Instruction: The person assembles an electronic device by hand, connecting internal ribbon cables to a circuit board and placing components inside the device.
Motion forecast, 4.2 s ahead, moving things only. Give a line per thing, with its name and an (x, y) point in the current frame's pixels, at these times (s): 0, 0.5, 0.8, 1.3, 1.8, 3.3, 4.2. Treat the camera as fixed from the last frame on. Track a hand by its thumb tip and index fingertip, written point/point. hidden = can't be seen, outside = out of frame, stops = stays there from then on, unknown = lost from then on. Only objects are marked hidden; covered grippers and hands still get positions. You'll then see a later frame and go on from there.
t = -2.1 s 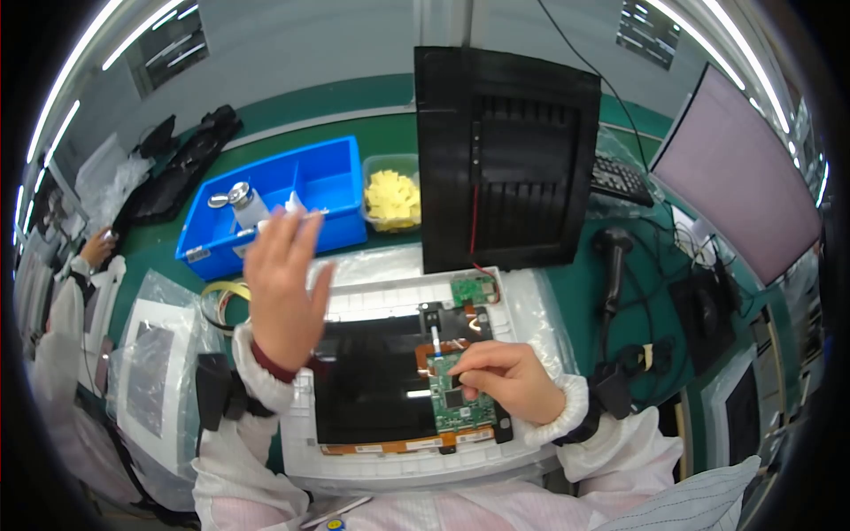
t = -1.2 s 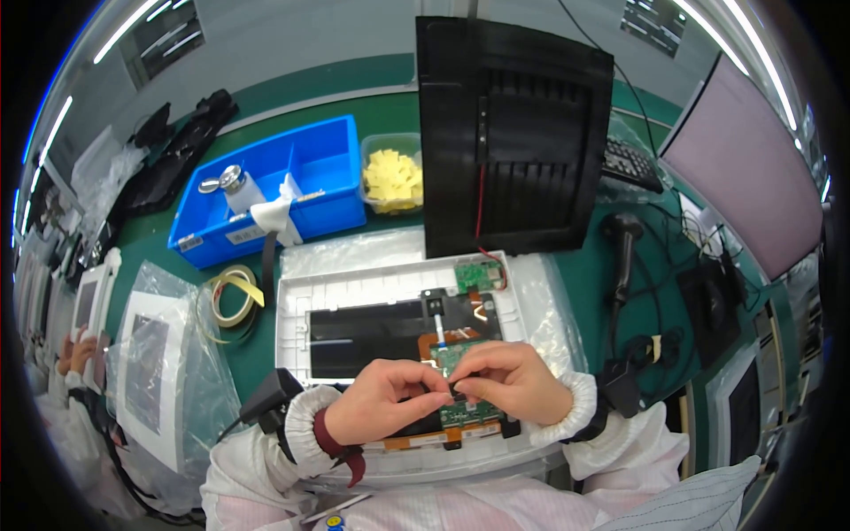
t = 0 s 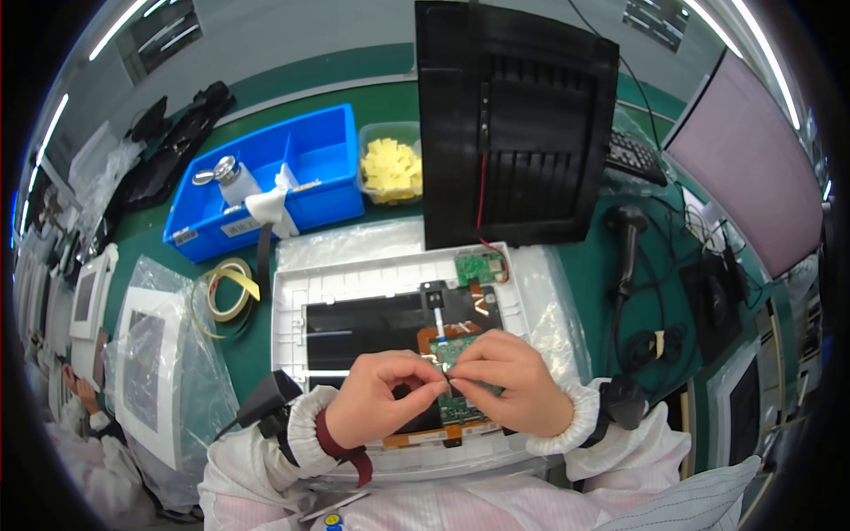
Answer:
small black tape piece: (448, 384) (449, 384) (448, 382) (495, 302) (487, 301) (462, 328) (450, 327)
yellow tape backing paper: hidden hidden hidden (382, 218) (387, 160) hidden hidden
left hand: (435, 391)/(439, 389) (441, 391)/(443, 383) (436, 390)/(435, 384) (366, 232)/(364, 234) (375, 169)/(375, 164) (447, 336)/(444, 322) (436, 333)/(433, 317)
right hand: (459, 387)/(459, 377) (459, 388)/(459, 381) (460, 385)/(459, 377) (514, 312)/(504, 309) (503, 312)/(493, 311) (470, 352)/(470, 348) (461, 345)/(453, 339)

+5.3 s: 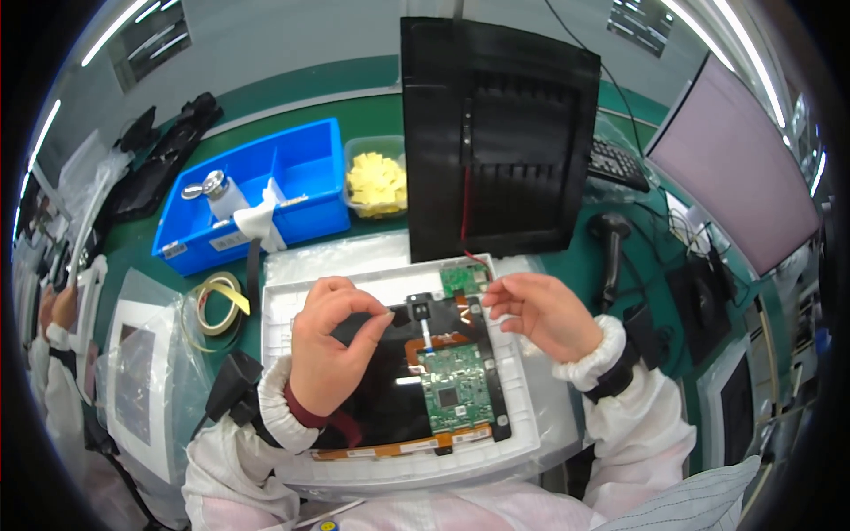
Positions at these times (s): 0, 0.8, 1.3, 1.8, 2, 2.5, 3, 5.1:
small black tape piece: (400, 316) (406, 327) (415, 331) (421, 331) (423, 332) (421, 330) (422, 335) (424, 339)
left hand: (379, 321)/(376, 316) (394, 329)/(389, 324) (401, 342)/(397, 333) (411, 340)/(403, 332) (410, 343)/(404, 334) (410, 339)/(405, 332) (409, 344)/(408, 337) (417, 348)/(413, 340)
right hand: (510, 279)/(490, 289) (435, 326)/(431, 321) (425, 342)/(430, 345) (436, 343)/(434, 337) stops

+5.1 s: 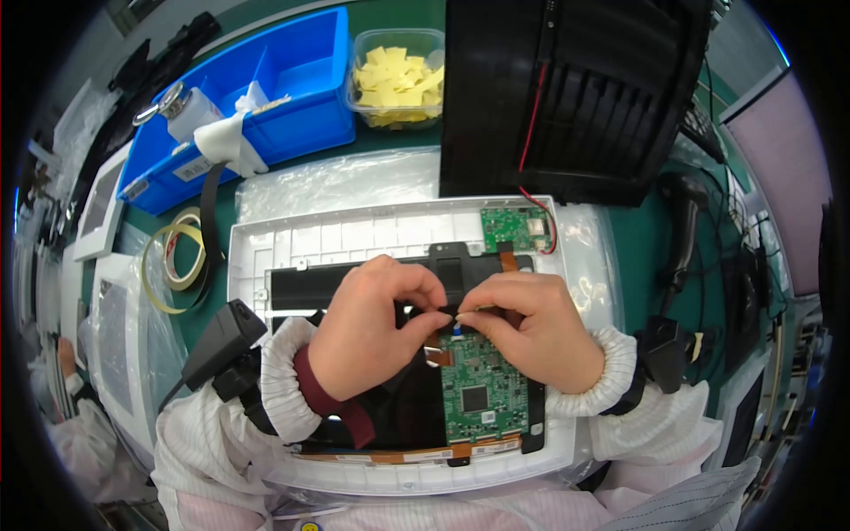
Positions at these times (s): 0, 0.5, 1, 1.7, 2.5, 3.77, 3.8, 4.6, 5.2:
left hand: (439, 322)/(435, 310) (442, 322)/(436, 313) (440, 323)/(438, 313) (438, 329)/(443, 314) (433, 326)/(434, 302) (443, 307)/(425, 262) (444, 305)/(425, 260) (411, 360)/(443, 331) (398, 329)/(443, 324)

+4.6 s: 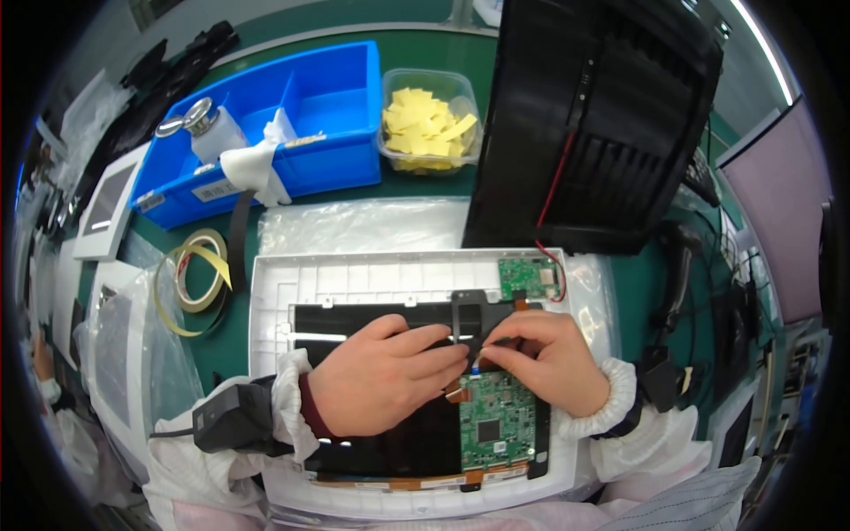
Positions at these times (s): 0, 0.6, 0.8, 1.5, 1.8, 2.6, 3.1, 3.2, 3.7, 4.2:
left hand: (428, 396)/(459, 370) (419, 368)/(460, 363) (425, 369)/(459, 364) (478, 353)/(475, 339) (475, 352)/(473, 341) stops
right hand: (488, 356)/(487, 349) (485, 358)/(486, 348) (484, 359)/(487, 348) (489, 345)/(486, 334) (488, 351)/(484, 342) (494, 343)/(489, 327) stops

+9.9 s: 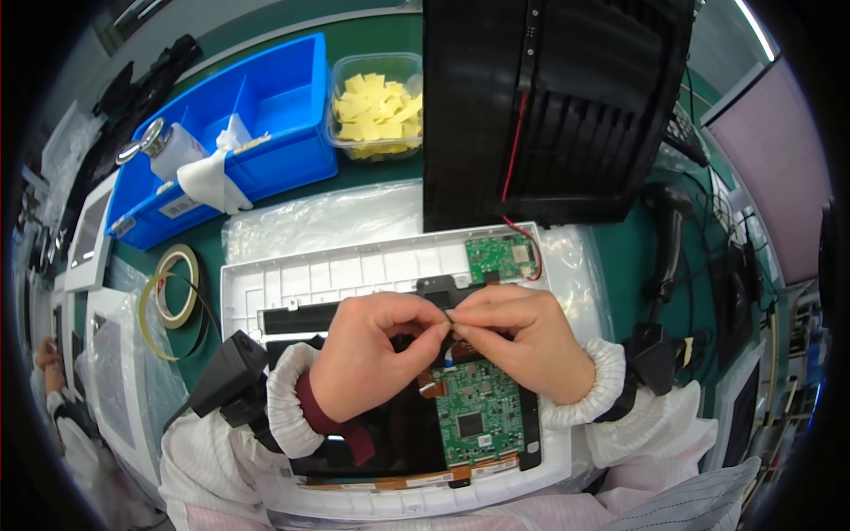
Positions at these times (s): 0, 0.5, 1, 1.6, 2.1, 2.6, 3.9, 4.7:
left hand: (443, 333)/(444, 331) (426, 335)/(427, 325) (347, 144)/(346, 140) (427, 276)/(405, 274) (433, 308)/(423, 300) (429, 316)/(432, 302) (389, 363)/(401, 345) (175, 264)/(170, 260)
right hand: (463, 333)/(451, 323) (458, 332)/(449, 322) (446, 327)/(436, 316) (446, 327)/(437, 315) (453, 312)/(445, 297) (456, 308)/(448, 297) (465, 310)/(456, 304) (471, 301)/(461, 293)

